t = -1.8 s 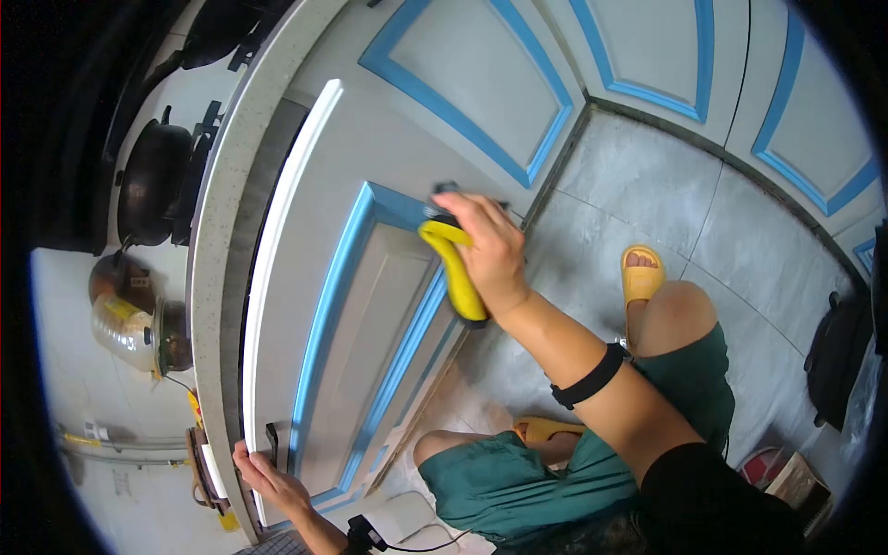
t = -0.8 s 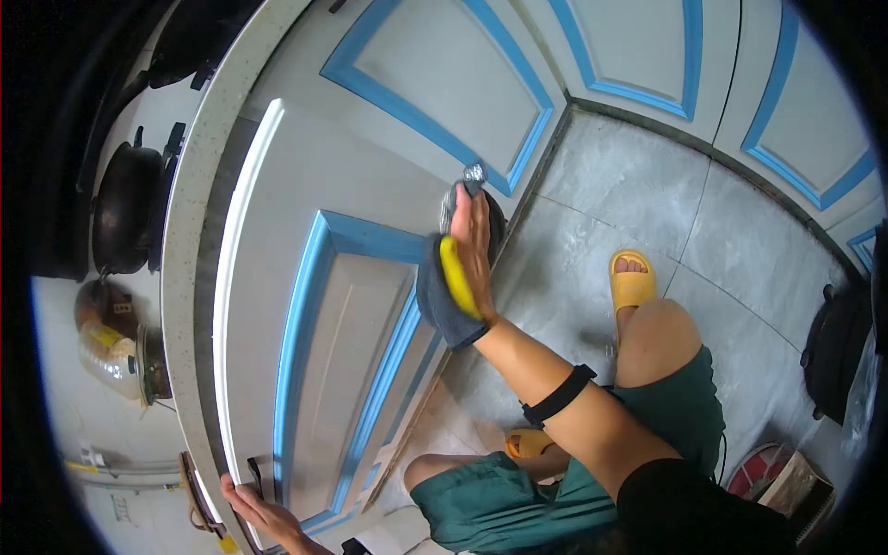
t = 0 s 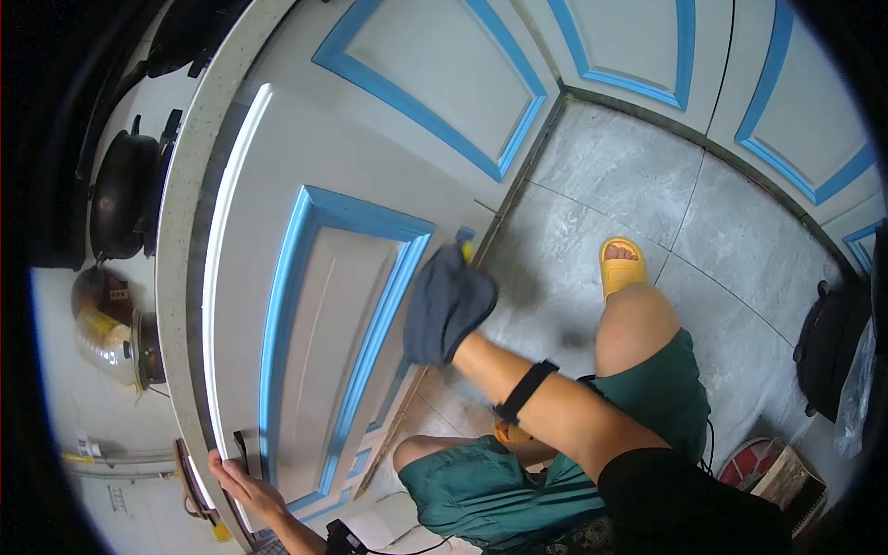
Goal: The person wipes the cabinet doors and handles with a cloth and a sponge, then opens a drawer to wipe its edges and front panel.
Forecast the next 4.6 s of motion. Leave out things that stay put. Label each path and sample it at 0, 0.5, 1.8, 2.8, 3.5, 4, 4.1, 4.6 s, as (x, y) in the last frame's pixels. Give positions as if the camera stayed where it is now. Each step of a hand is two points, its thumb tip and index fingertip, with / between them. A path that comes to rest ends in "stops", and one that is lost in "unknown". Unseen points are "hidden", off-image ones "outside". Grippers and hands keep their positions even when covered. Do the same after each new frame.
yellow and gray cleaning cloth: (447, 302) (479, 259) (432, 262) (487, 256) (436, 187) (353, 140) (424, 187) (342, 336)
silver mesh scouring cloth: (465, 237) hidden (403, 184) hidden hidden hidden hidden hidden
right hand: (424, 297)/(440, 287) (431, 270)/(439, 259) (397, 223)/(395, 205) (488, 227)/(494, 226) (405, 213)/(417, 201) (337, 209)/(359, 184) (373, 230)/(391, 206) (336, 392)/(308, 372)

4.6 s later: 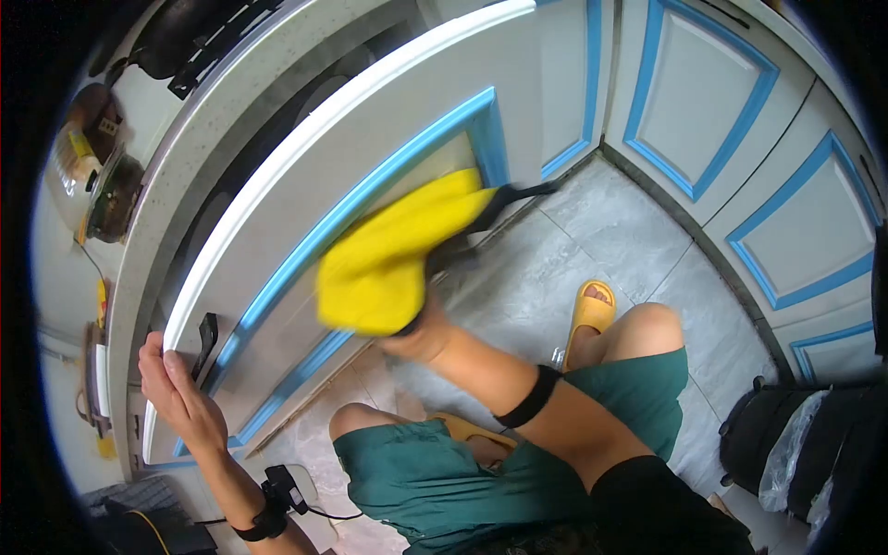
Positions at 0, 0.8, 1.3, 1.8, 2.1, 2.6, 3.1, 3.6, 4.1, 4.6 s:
yellow and gray cleaning cloth: (395, 250) (326, 322) (285, 322) (248, 361) (266, 403) (316, 444) (301, 466) (295, 477) (340, 479) (170, 483)
silver mesh scouring cloth: hidden hidden hidden hidden hidden hidden (335, 476) (292, 498) (325, 450) (156, 458)
left hand: (164, 354)/(166, 336) (168, 356)/(162, 337) (158, 401)/(148, 381) (157, 414)/(142, 387) (265, 478)/(265, 472) (368, 490)/(387, 474) (306, 479)/(306, 443) (286, 493)/(302, 447) (313, 465)/(330, 448) (163, 451)/(167, 450)
right hand: (354, 311)/(336, 274) (312, 351)/(290, 327) (278, 359)/(249, 350) (259, 382)/(225, 377) (263, 408)/(249, 376) (300, 438)/(283, 433) (316, 460)/(302, 446) (222, 482)/(206, 475) (306, 413)/(292, 401) (159, 289)/(189, 268)

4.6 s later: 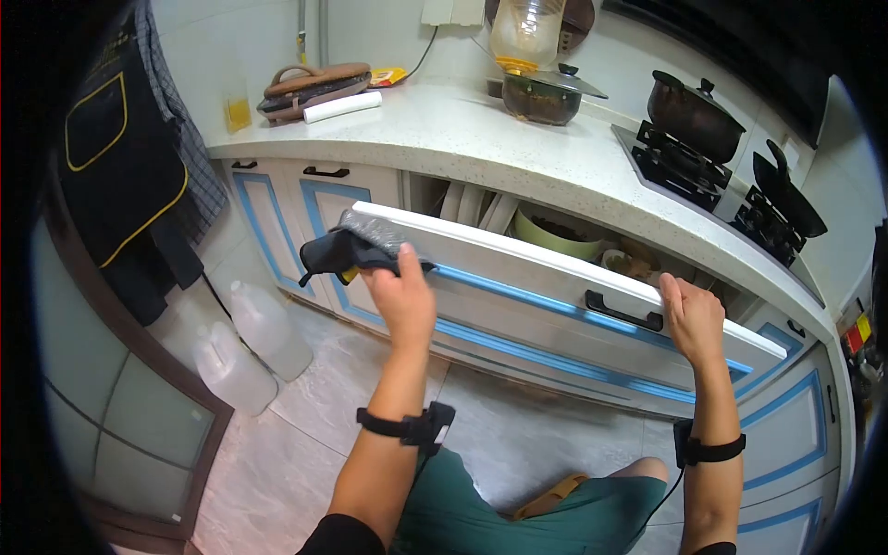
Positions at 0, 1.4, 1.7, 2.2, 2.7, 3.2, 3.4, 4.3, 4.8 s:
yellow and gray cleaning cloth: (344, 255) (404, 280) (412, 272) (399, 263) (378, 272) (388, 288) (373, 283) (333, 265) (296, 311)
silver mesh scouring cloth: (375, 232) (421, 254) (456, 274) (438, 266) (386, 256) (401, 261) (395, 260) (384, 279) (315, 285)
left hand: (410, 249)/(389, 245) (448, 257)/(444, 284) (489, 279)/(475, 291) (482, 286)/(466, 291) (408, 261)/(404, 287) (432, 276)/(420, 295) (406, 270)/(401, 280) (368, 255)/(366, 252) (259, 284)/(273, 274)

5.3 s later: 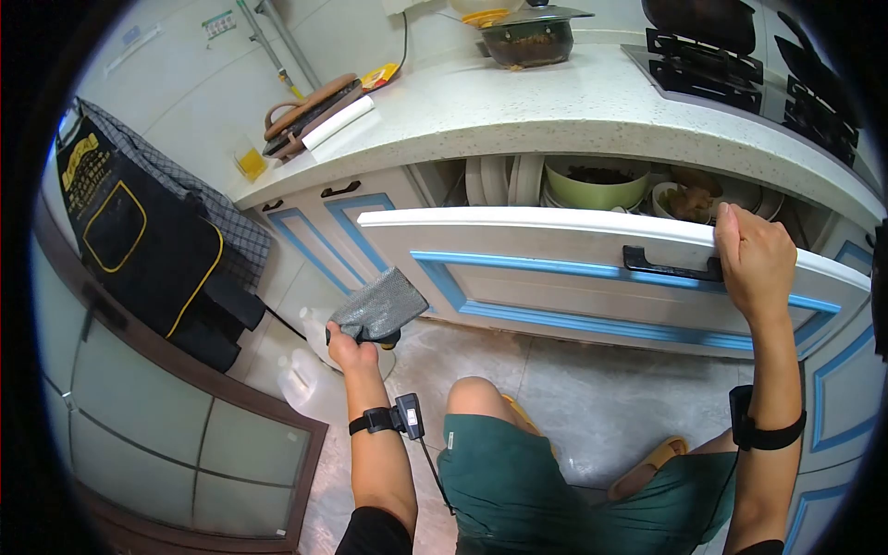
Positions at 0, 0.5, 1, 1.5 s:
yellow and gray cleaning cloth: (372, 334) (367, 328) (412, 325) (414, 330)
silver mesh scouring cloth: (380, 304) (376, 305) (393, 313) (410, 321)
white drawer with blue trim: (634, 298) (631, 311) (632, 327) (633, 329)
left hand: (327, 320)/(338, 307) (327, 312)/(339, 301) (403, 285)/(413, 279) (402, 286)/(419, 286)
right hand: (727, 207)/(734, 239) (731, 223)/(740, 256) (740, 245)/(748, 279) (740, 246)/(748, 280)

